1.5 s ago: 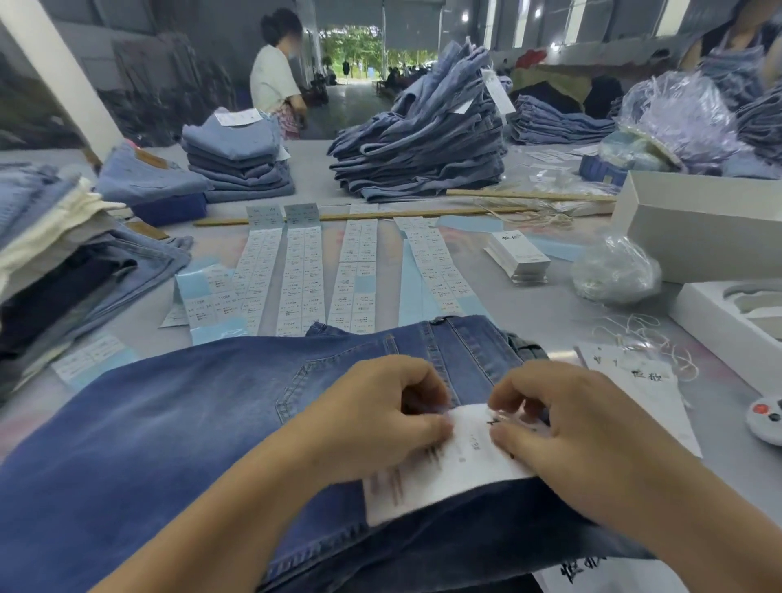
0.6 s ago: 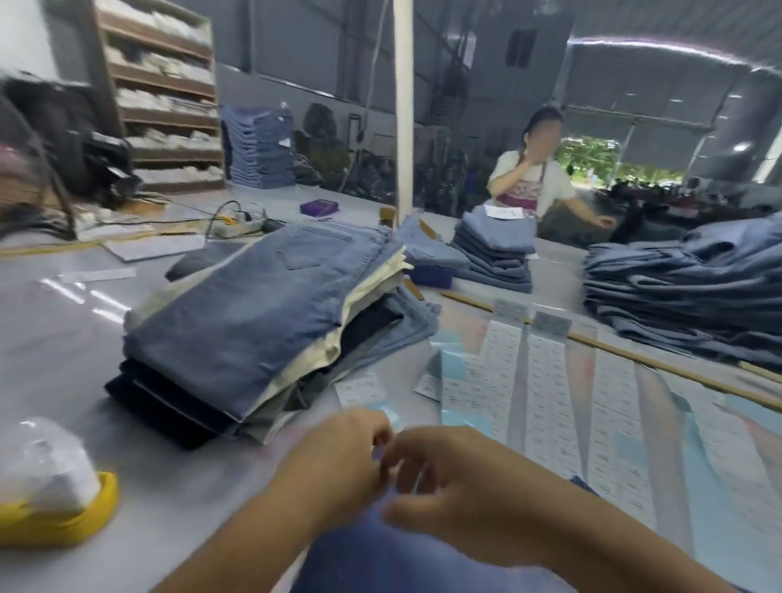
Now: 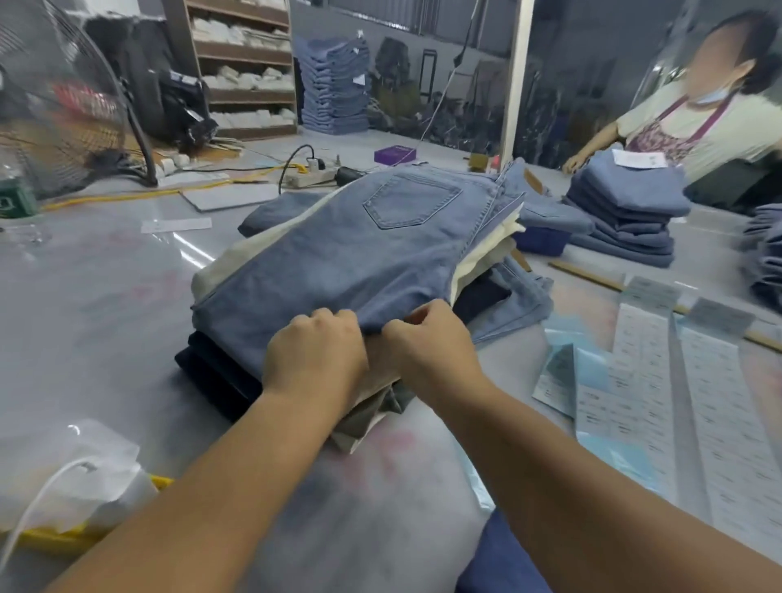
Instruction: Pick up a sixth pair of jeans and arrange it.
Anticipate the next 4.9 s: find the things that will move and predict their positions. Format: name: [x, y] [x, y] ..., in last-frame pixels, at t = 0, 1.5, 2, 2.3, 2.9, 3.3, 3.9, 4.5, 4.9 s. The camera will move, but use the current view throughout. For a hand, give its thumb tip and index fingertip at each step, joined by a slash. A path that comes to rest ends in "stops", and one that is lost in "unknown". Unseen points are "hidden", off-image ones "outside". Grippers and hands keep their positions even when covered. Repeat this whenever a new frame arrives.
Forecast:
faded blue jeans: [360, 257] hidden hidden hidden hidden outside outside hidden hidden

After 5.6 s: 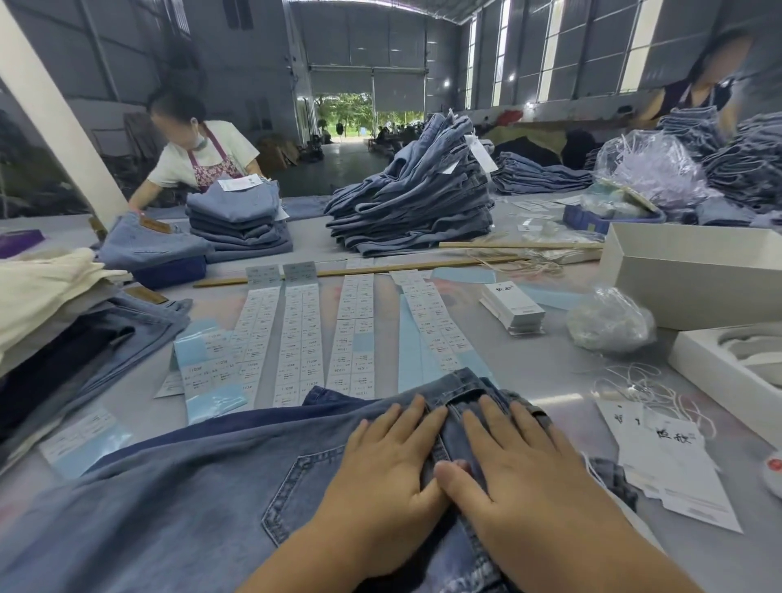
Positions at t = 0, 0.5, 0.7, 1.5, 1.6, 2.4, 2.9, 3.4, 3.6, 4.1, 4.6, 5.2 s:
faded blue jeans: [299, 501] [308, 508] [325, 514] [329, 533] [322, 537] [330, 554] [287, 574] [291, 575] [280, 585] outside outside outside
left hand: [463, 462]/[451, 394] [454, 470]/[447, 400] [458, 440]/[441, 413] [438, 502]/[423, 506] [427, 515]/[436, 528] [328, 411]/[333, 439] [431, 555]/[432, 530] [386, 588]/[376, 590] [343, 574]/[354, 592] [311, 522]/[284, 458] [426, 528]/[366, 435] [303, 513]/[308, 431]
right hand: [435, 450]/[457, 381] [470, 472]/[482, 403] [498, 492]/[508, 438] [513, 451]/[505, 454] [501, 463]/[503, 428] [461, 514]/[466, 488] outside [421, 545]/[441, 466] [388, 534]/[452, 568] [402, 525]/[391, 490] [431, 551]/[378, 452] [362, 589]/[408, 439]

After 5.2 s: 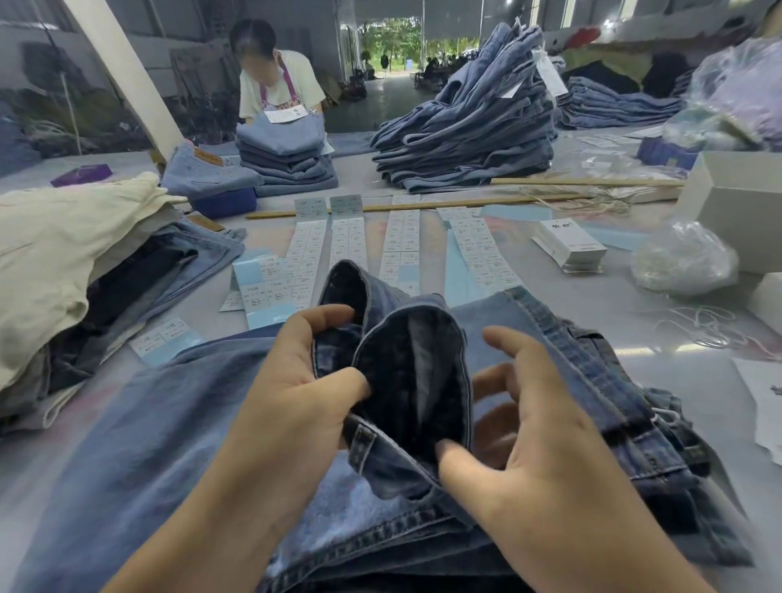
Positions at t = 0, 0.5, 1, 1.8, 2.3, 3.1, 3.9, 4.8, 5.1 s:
faded blue jeans: [336, 452] [332, 456] [333, 438] [337, 439] [336, 442] [325, 438] [342, 435] [345, 434] [349, 436]
left hand: [364, 387]/[369, 317] [404, 397]/[392, 278] [418, 439]/[412, 269] [433, 454]/[435, 298] [421, 446]/[424, 292] [410, 432]/[412, 286] [414, 407]/[408, 292] [410, 409]/[399, 265] [396, 396]/[415, 297]
right hand: [420, 447]/[470, 323] [437, 454]/[497, 266] [545, 345]/[549, 356] [525, 417]/[500, 354] [518, 366]/[515, 342] [509, 428]/[524, 386] [519, 435]/[541, 482] [538, 346]/[533, 296] [541, 347]/[552, 305]

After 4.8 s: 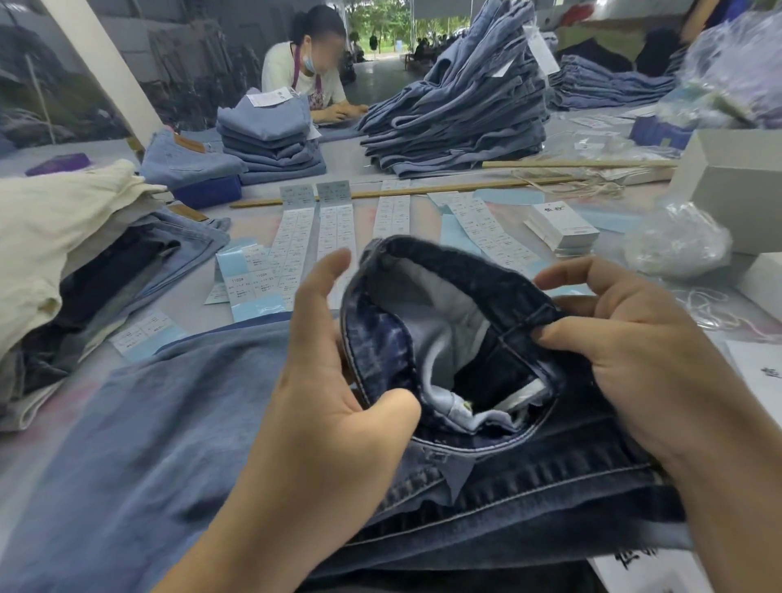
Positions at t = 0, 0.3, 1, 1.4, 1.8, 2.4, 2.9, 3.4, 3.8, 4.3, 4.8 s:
faded blue jeans: [324, 434] [328, 435] [358, 434] [361, 432] [350, 435] [345, 439] [367, 429] [366, 423] [377, 422] [366, 419] [362, 427]
left hand: [392, 405]/[377, 252] [378, 392]/[395, 287] [394, 354]/[392, 272] [377, 367]/[392, 299] [429, 368]/[406, 299] [387, 365]/[390, 316] [414, 337]/[357, 244] [454, 308]/[446, 330] [419, 278]/[435, 303] [455, 376]/[458, 288] [417, 413]/[456, 363]
right hand: [527, 335]/[522, 282] [531, 335]/[542, 292] [519, 366]/[486, 293] [492, 315]/[471, 329] [497, 355]/[458, 323] [479, 369]/[438, 308] [552, 357]/[563, 352] [544, 368]/[538, 341] [503, 367]/[541, 403] [527, 369]/[507, 310] [557, 385]/[524, 348]

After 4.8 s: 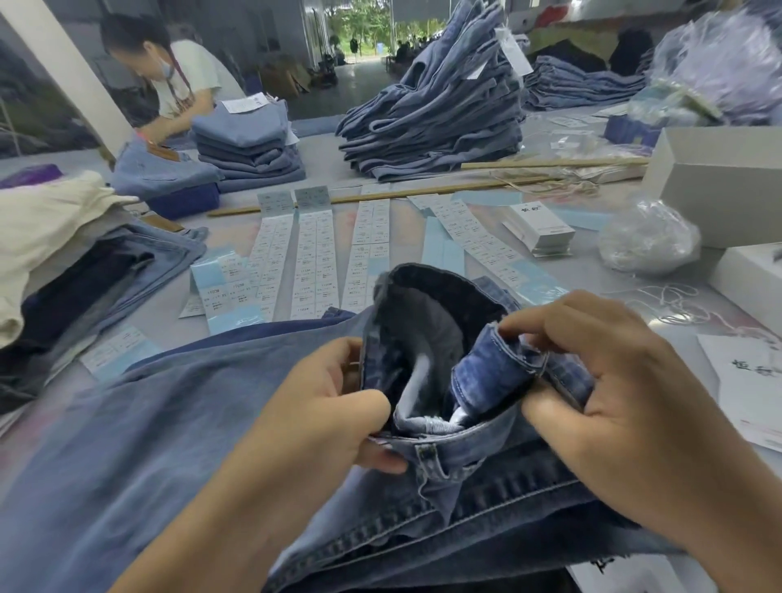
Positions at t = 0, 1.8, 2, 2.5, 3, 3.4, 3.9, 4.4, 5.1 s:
faded blue jeans: [324, 446] [327, 449] [323, 441] [323, 435] [333, 435] [338, 428] [329, 417] [341, 410] [479, 385]
label strip with blue backing: [483, 245] [483, 245] [483, 245] [483, 245] [483, 245] [483, 245] [483, 245] [483, 245] [494, 214]
left hand: [383, 428]/[423, 374] [327, 380]/[365, 381] [396, 369]/[390, 311] [451, 344]/[499, 316] [513, 354]/[519, 322] [557, 265]/[444, 312] [524, 272]/[495, 262] [575, 375]/[523, 294] [523, 272]/[516, 270]
right hand: [520, 394]/[484, 359] [451, 337]/[454, 351] [447, 393]/[422, 375] [435, 466]/[466, 347] [538, 407]/[473, 347] [533, 385]/[562, 400] [507, 415]/[491, 362] [581, 304]/[577, 283] [535, 277]/[532, 273]

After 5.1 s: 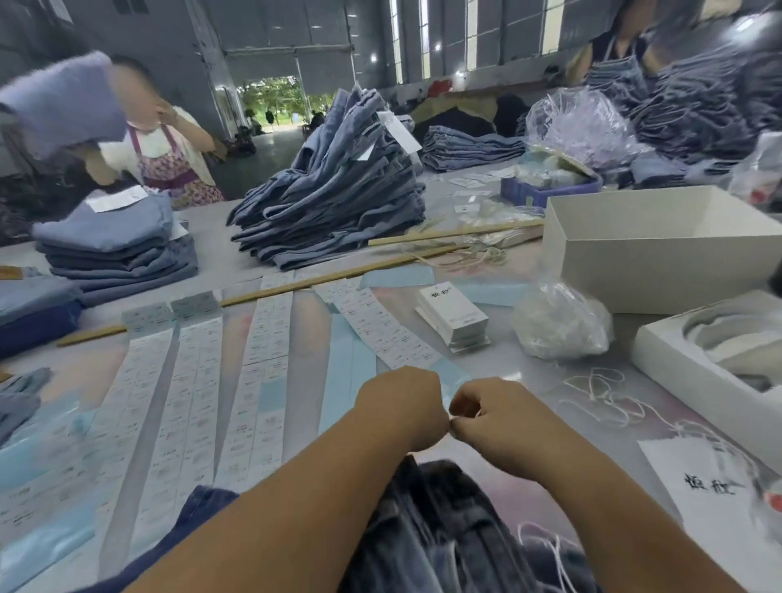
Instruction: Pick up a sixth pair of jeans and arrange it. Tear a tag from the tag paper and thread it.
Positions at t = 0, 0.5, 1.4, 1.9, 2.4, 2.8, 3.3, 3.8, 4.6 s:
left hand: [435, 402]/[428, 395] [442, 390]/[424, 384] [434, 388]/[429, 391] [440, 388]/[427, 388] [446, 388]/[430, 390] [432, 380]/[430, 383] [441, 382]/[432, 387] [435, 367]/[429, 376] [447, 382]/[441, 392]
right hand: [447, 414]/[444, 408] [449, 400]/[439, 382] [453, 397]/[440, 388] [451, 396]/[437, 393] [456, 397]/[439, 394] [457, 397]/[440, 395] [462, 404]/[444, 402] [450, 376]/[471, 358] [456, 388]/[460, 366]

